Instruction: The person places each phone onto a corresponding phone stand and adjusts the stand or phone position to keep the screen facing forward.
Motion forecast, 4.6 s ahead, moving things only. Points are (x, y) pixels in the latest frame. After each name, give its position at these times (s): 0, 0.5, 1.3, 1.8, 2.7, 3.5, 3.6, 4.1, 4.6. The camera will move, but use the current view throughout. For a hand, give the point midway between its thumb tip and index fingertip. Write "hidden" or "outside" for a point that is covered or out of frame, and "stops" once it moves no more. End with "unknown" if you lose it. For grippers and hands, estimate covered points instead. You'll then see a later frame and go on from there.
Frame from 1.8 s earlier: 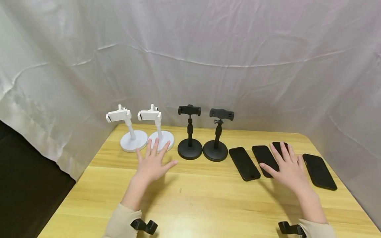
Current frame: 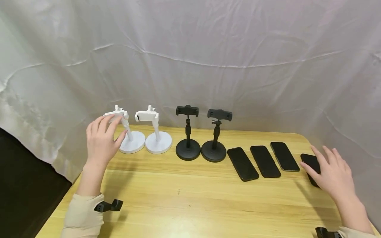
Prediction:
left hand: (124, 123) (116, 116) (115, 115) (113, 116) stops

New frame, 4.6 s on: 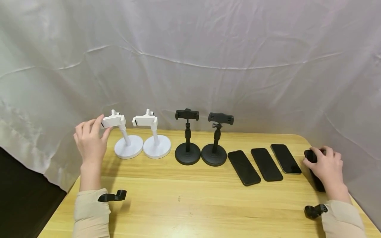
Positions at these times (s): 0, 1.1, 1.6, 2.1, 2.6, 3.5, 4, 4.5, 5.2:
black smartphone: (317, 171) (314, 168) (303, 163) (293, 161) (287, 161) (271, 164) (262, 165) (250, 165) (234, 165)
right hand: (308, 152) (307, 150) (294, 146) (283, 145) (277, 145) (260, 152) (250, 156) (238, 157) (221, 159)

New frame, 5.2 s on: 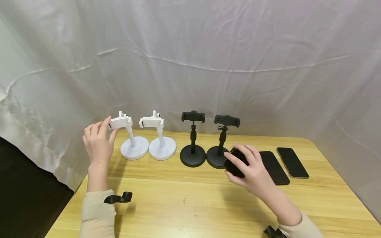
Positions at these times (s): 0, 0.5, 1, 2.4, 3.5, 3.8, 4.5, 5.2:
black smartphone: (240, 168) (228, 169) (220, 167) (202, 164) (187, 155) (183, 152) (175, 148) (164, 145)
right hand: (228, 162) (216, 164) (209, 163) (190, 161) (175, 151) (172, 148) (165, 144) (153, 141)

